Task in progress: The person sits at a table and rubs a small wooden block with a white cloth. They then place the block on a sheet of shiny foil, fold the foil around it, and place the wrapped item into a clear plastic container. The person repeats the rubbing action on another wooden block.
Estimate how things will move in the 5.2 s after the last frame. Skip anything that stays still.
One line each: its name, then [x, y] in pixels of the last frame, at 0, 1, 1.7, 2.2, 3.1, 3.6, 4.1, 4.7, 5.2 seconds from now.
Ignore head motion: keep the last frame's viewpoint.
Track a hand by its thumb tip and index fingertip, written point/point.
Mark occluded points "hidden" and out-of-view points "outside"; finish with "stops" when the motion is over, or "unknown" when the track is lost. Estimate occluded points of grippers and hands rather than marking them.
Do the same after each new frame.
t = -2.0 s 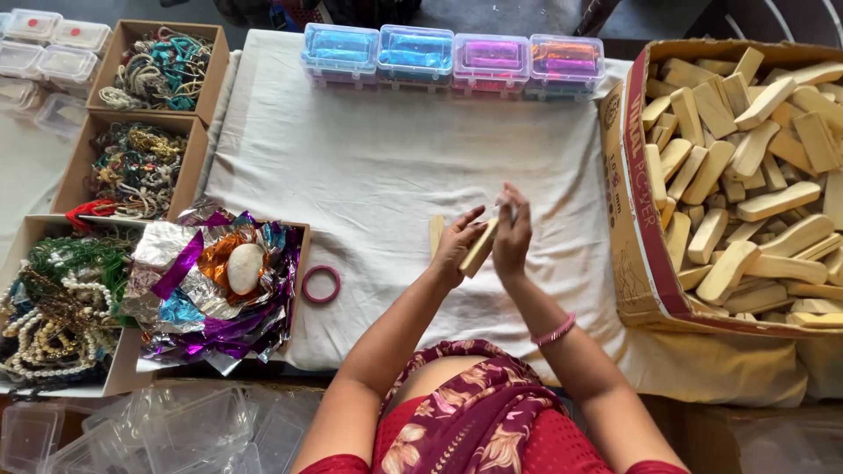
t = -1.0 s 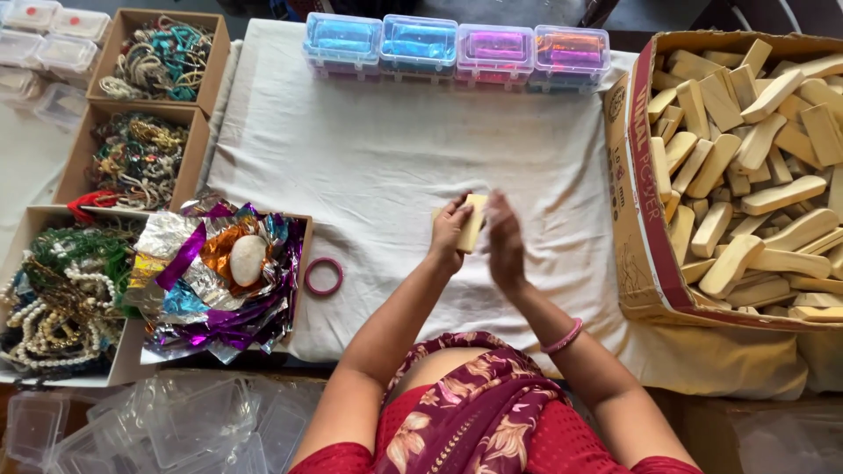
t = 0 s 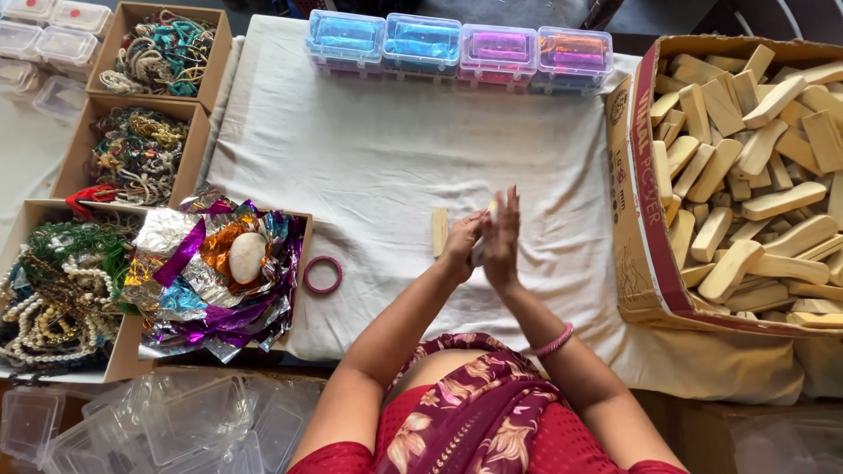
small wooden block: [491, 211] [477, 220] [477, 235] [479, 231] hidden hidden hidden [504, 249] [504, 249]
small wooden block: [440, 232] [440, 232] [440, 232] [439, 219] [490, 209] [491, 220] [497, 228] [503, 237] [493, 216]
small white cloth: [479, 248] [485, 215] [480, 217] [490, 233] [493, 212] [496, 195] [501, 189] [509, 214] [484, 249]
left hand: [481, 216]/[493, 207] [477, 212]/[493, 208] [465, 207]/[475, 206] [442, 233]/[437, 208] [479, 199]/[489, 196] [479, 196]/[499, 201] [481, 206]/[495, 220] [495, 222]/[502, 220] [480, 215]/[489, 206]
right hand: [486, 222]/[495, 195] [507, 221]/[504, 204] [483, 230]/[480, 207] [487, 233]/[488, 227] [513, 222]/[513, 198] [486, 245]/[491, 201] [487, 230]/[484, 204] [517, 214]/[520, 202] [499, 224]/[510, 192]

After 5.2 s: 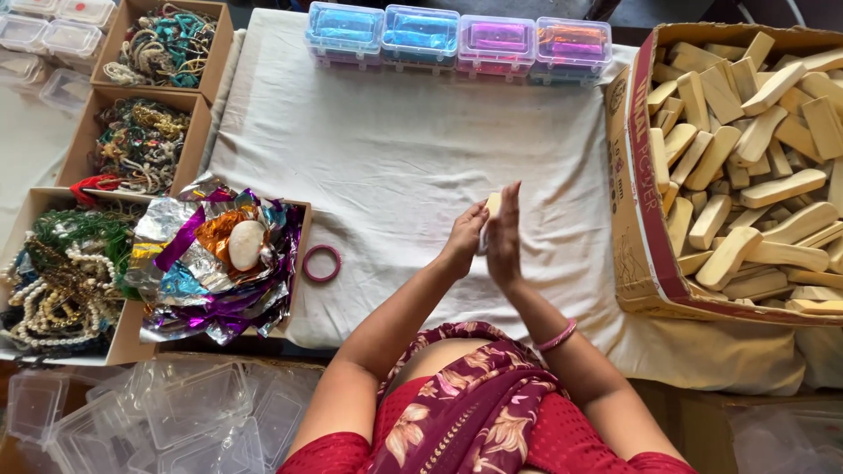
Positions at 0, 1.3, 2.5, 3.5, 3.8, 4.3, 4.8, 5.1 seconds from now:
small wooden block: [493, 208] [488, 202] hidden [484, 223] [481, 221] [475, 216] [457, 202] [476, 199]
small white cloth: [483, 241] hidden [487, 185] [506, 190] [484, 193] [480, 212] [464, 218] [480, 196]
left hand: [480, 208]/[489, 199] [472, 203]/[486, 197] [468, 208]/[484, 203] [483, 209]/[490, 208] [481, 210]/[491, 221] [456, 199]/[453, 191] [453, 193]/[464, 187] [470, 205]/[487, 198]
right hand: [498, 215]/[510, 183] [480, 225]/[486, 207] [479, 220]/[478, 203] [509, 198]/[503, 194] [485, 210]/[488, 192] [485, 219]/[489, 199] [469, 235]/[473, 210] [477, 225]/[491, 190]

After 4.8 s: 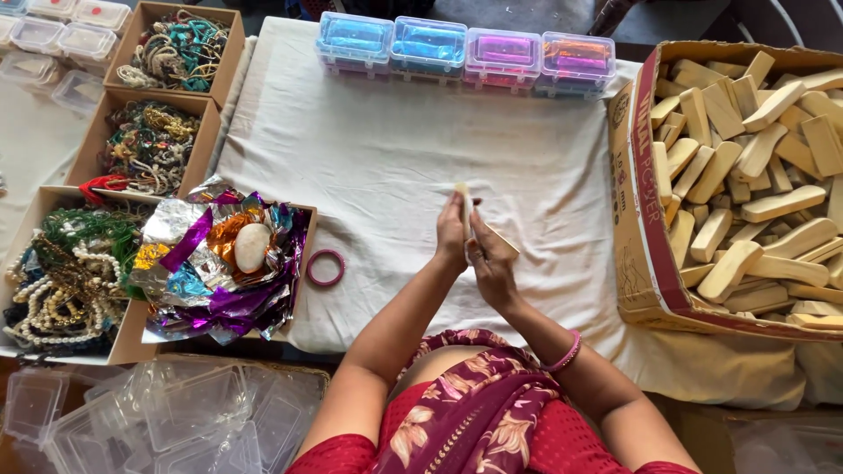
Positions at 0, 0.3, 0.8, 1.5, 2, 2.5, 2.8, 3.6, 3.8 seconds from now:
small wooden block: [462, 205] [481, 204] [476, 217] [468, 237] [477, 240] [465, 219] [459, 207] [478, 235] [443, 237]
small white cloth: [469, 221] [486, 200] [502, 180] [482, 198] [501, 189] [472, 193] [455, 233] [496, 219] [479, 245]
left hand: [458, 197]/[469, 191] [475, 209]/[492, 203] [485, 213]/[499, 208] [448, 208]/[478, 203] [473, 206]/[489, 204] [441, 189]/[482, 192] [443, 185]/[462, 184] [473, 201]/[486, 205] [453, 221]/[450, 222]
right hand: [474, 238]/[478, 213] [483, 228]/[497, 194] [502, 202]/[507, 177] [477, 240]/[485, 206] [483, 219]/[497, 185] [460, 242]/[471, 197] [466, 254]/[456, 238] [495, 215]/[494, 192] [481, 235]/[488, 215]

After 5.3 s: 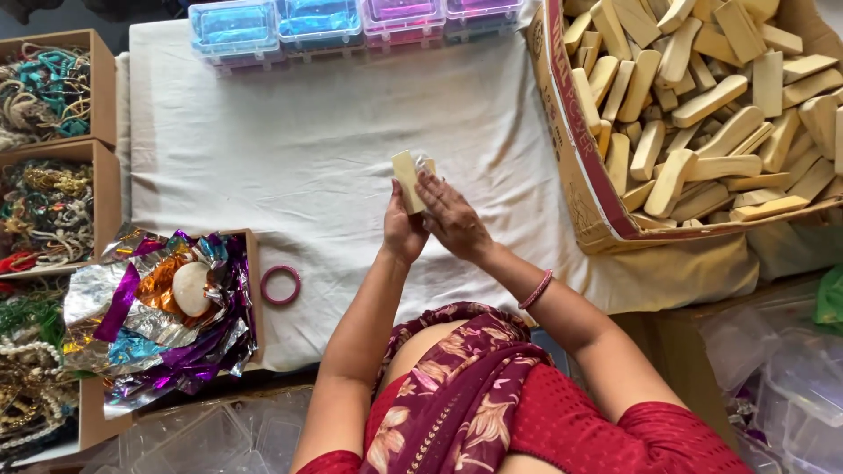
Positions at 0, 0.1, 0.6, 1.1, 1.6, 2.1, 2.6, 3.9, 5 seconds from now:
small wooden block: [424, 171] [412, 175] [421, 184] [429, 192] [428, 198] [427, 191] [428, 194] [422, 228] [418, 198]
small wooden block: [408, 182] [395, 180] [425, 214] [418, 203] [417, 202] [413, 211] [417, 201] [408, 213] [403, 197]
small white cloth: [423, 166] [419, 192] [426, 177] [421, 203] [406, 212] [422, 195] [403, 212] [411, 192] [389, 219]
left hand: [393, 183]/[422, 171] [383, 180]/[411, 168] [407, 188]/[435, 181] [401, 197]/[421, 186] [397, 202]/[423, 193] [398, 200]/[421, 194] [400, 200]/[430, 197] [388, 196]/[417, 189] [387, 198]/[415, 189]
right hand: [425, 215]/[417, 184] [426, 222]/[416, 201] [425, 212]/[419, 180] [429, 229]/[420, 205] [424, 239]/[410, 216] [430, 229]/[420, 207] [421, 233]/[410, 210] [432, 221]/[414, 207] [414, 265]/[404, 217]

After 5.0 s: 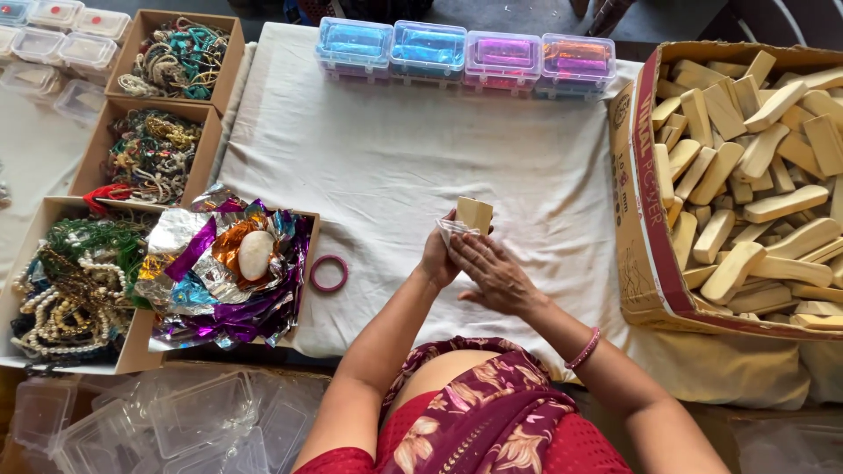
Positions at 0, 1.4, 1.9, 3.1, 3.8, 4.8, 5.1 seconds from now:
small wooden block: [466, 216] [471, 224] [466, 231] [479, 241] [469, 247] [475, 234] [479, 237]
small white cloth: [452, 230] [469, 231] [481, 236] [466, 257] [482, 212] [488, 210] [496, 211]
left hand: [452, 213]/[479, 211] [456, 218]/[480, 214] [451, 212]/[480, 213] [445, 220]/[483, 233] [446, 208]/[480, 217] stops
right hand: [464, 279]/[466, 232] [466, 272]/[471, 237] [473, 277]/[479, 244] [478, 259]/[474, 246] [470, 245]/[472, 227] [482, 237]/[481, 227] [485, 236]/[488, 221]

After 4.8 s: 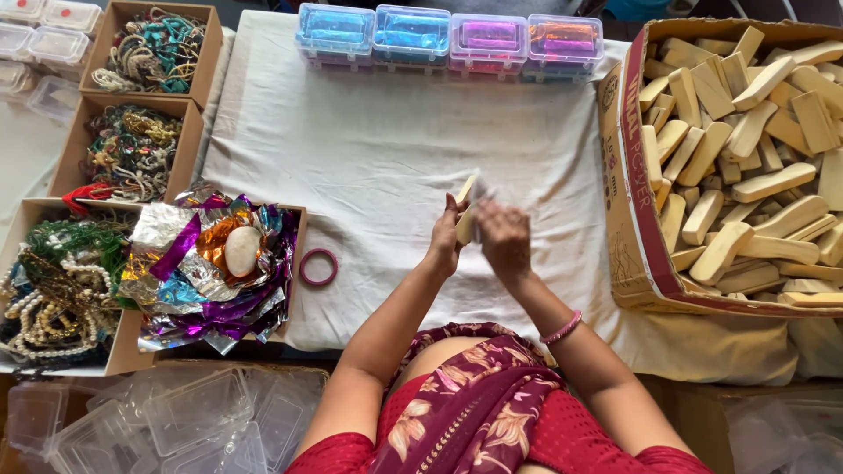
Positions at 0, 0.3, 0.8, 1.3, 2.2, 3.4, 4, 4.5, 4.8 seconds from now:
small wooden block: [468, 188] [468, 188] [468, 188] [468, 188] [468, 188] [468, 188] [477, 203] [456, 219] [462, 232]
small wooden block: [466, 224] [470, 227] [485, 213] [468, 233] [466, 229] [483, 237] [470, 255] stops
small white cloth: [478, 199] [486, 200] [473, 218] [486, 212] [485, 194] [492, 211] [495, 199] [472, 206] [467, 192]
left hand: [447, 198]/[473, 203] [450, 199]/[477, 205] [472, 213]/[480, 205] [450, 199]/[483, 211] [446, 197]/[476, 204] [473, 222]/[473, 210] [478, 206]/[475, 203] [438, 196]/[458, 190] [456, 200]/[472, 191]
right hand: [473, 226]/[472, 216] [476, 226]/[479, 210] [480, 236]/[480, 225] [483, 233]/[477, 223] [477, 228]/[467, 219] [491, 220]/[500, 216] [501, 218]/[501, 209] [459, 246]/[460, 228] [464, 235]/[461, 216]

